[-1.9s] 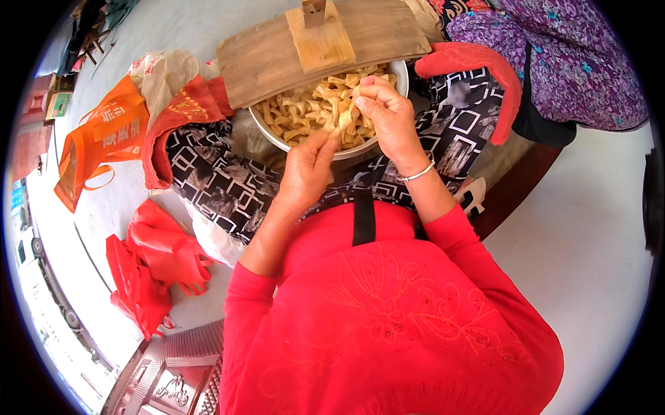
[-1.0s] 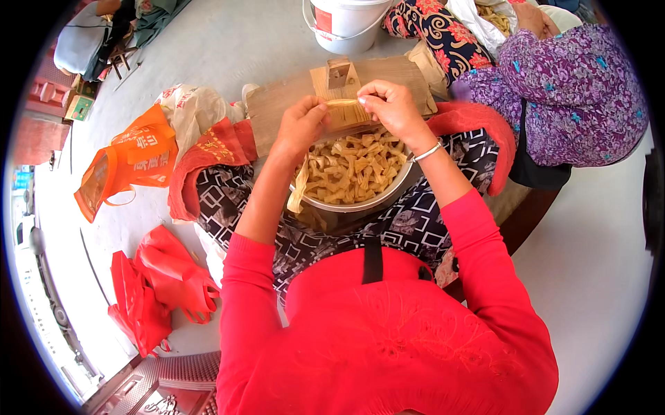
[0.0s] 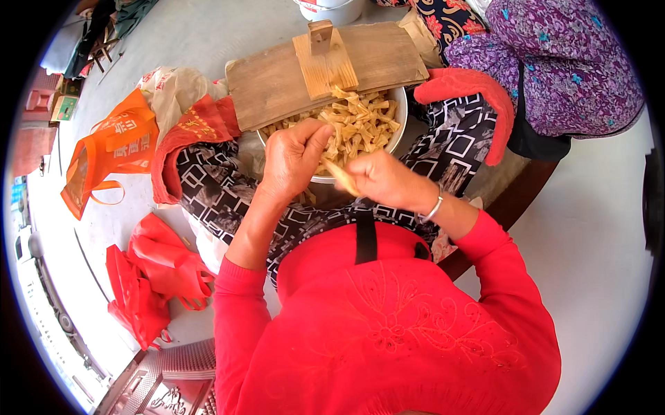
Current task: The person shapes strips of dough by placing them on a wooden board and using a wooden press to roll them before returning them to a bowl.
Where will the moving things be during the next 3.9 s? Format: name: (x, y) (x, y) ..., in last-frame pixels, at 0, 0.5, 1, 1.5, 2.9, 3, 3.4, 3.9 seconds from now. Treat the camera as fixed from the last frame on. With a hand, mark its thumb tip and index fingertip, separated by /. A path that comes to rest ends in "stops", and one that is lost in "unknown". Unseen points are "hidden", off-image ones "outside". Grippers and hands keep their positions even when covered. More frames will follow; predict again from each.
pale yellow dough strip: (341, 176) (361, 122) (357, 153) (347, 137) (346, 116) (338, 99) (322, 70) (329, 123)
left hand: (330, 130)/(333, 137) (362, 143)/(366, 136) (344, 159)/(352, 142) (348, 143)/(348, 132) (333, 117)/(332, 118) (323, 104)/(326, 103) (305, 73)/(305, 74) (334, 106)/(336, 107)
right hand: (339, 175)/(341, 179) (358, 120)/(354, 110) (352, 150)/(349, 163) (355, 149)/(351, 145) (355, 102)/(352, 107) (354, 85)/(351, 90) (342, 67)/(343, 72) (327, 97)/(336, 103)

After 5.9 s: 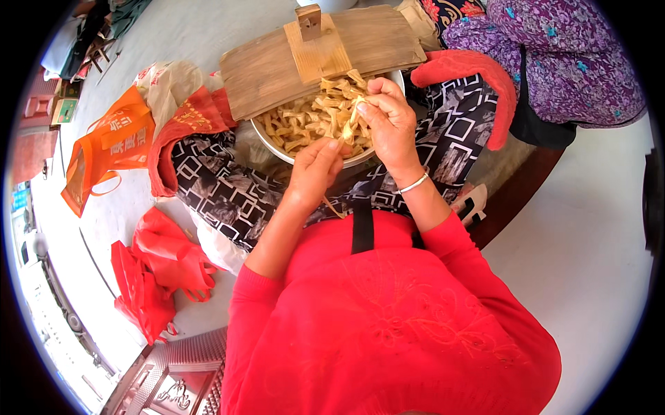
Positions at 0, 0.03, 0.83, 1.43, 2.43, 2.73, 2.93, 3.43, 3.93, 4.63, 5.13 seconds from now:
pale yellow dough strip: (349, 127) (348, 126) (344, 137) (314, 176) (324, 138) (327, 133) (329, 131) (328, 137) (330, 150) stops
left hand: (337, 138)/(345, 147) (334, 140)/(340, 146) (328, 142)/(329, 146) (305, 121)/(317, 125) (329, 154)/(327, 160) (327, 138)/(328, 132) (323, 142)/(320, 125) (320, 140)/(320, 122) (312, 146)/(311, 129) (324, 155)/(329, 153) (331, 155)/(328, 154)
right hand: (361, 108)/(361, 108) (362, 107)/(362, 102) (362, 134)/(358, 130) (318, 196)/(306, 184) (325, 135)/(325, 132) (330, 125)/(328, 121) (334, 118)/(331, 119) (326, 142)/(321, 141) (333, 144)/(324, 147) (336, 155)/(329, 149) (337, 152)/(330, 143)

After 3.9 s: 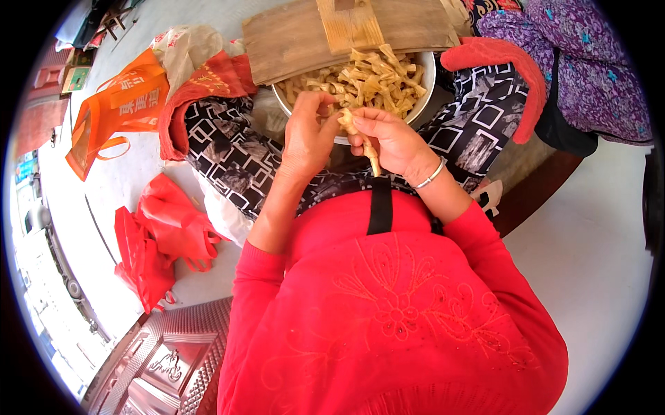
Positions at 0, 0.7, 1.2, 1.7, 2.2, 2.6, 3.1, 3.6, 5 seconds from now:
pale yellow dough strip: (350, 123) (353, 126) (354, 123) (342, 130) (364, 93) (364, 70) (355, 29) (355, 40) hidden
left hand: (332, 118)/(331, 100) (343, 128)/(348, 127) (350, 128)/(347, 127) (302, 133)/(307, 134) (351, 100)/(349, 91) (336, 64)/(336, 66) (334, 28)/(334, 30) (322, 34)/(325, 32) (329, 116)/(326, 113)
right hand: (354, 117)/(344, 120) (356, 129)/(349, 121) (358, 126)/(350, 115) (371, 129)/(373, 129) (371, 98)/(372, 92) (389, 70)/(385, 66) (376, 25)/(374, 25) (388, 35)/(388, 32) (363, 99)/(362, 76)

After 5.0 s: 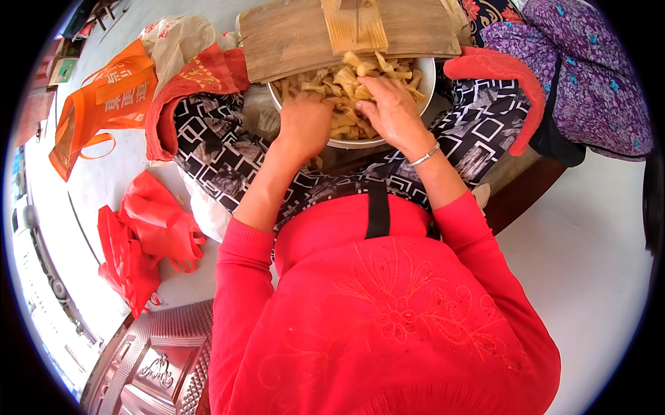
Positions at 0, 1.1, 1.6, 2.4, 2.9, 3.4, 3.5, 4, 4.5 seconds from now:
pale yellow dough strip: hidden hidden (351, 183) (396, 128) (408, 72) (384, 97) (385, 100) (381, 81) (376, 79)
left hand: (325, 117)/(322, 113) (333, 144)/(332, 135) (356, 186)/(354, 192) (386, 122)/(369, 132) (408, 94)/(415, 83) (371, 102)/(375, 93) (373, 107)/(379, 89) (375, 85)/(371, 89) (340, 99)/(341, 92)
right hand: (363, 102)/(363, 79) (345, 130)/(348, 130) (356, 210)/(340, 151) (397, 104)/(414, 116) (401, 67)/(392, 50) (379, 96)/(383, 105) (379, 99)/(376, 113) (385, 91)/(387, 85) (401, 70)/(414, 43)

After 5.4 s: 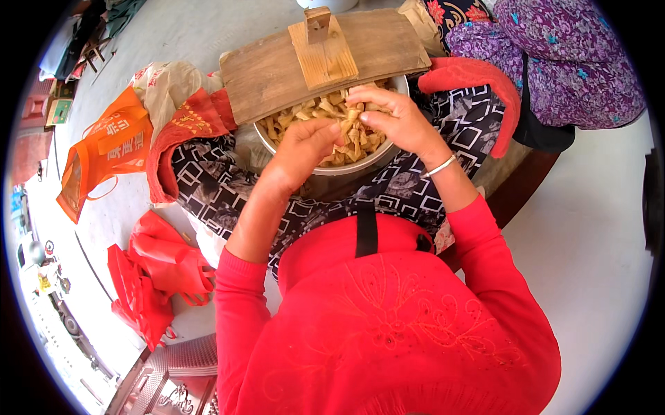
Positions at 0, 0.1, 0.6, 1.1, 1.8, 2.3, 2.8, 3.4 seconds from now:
pale yellow dough strip: (349, 119) (350, 115) (340, 101) (320, 85) (331, 63) (332, 107) (402, 239) (346, 159)
left hand: (338, 124)/(340, 143) (329, 117)/(332, 136) (318, 98)/(318, 118) (283, 88)/(284, 106) (308, 65)/(308, 69) (330, 89)/(334, 99) (395, 157)/(395, 161) (338, 169)/(341, 159)
right hand: (362, 111)/(350, 98) (363, 107)/(348, 92) (363, 96)/(354, 95) (390, 50)/(381, 47) (353, 57)/(350, 55) (340, 83)/(343, 75) (392, 240)/(372, 238) (348, 158)/(357, 164)

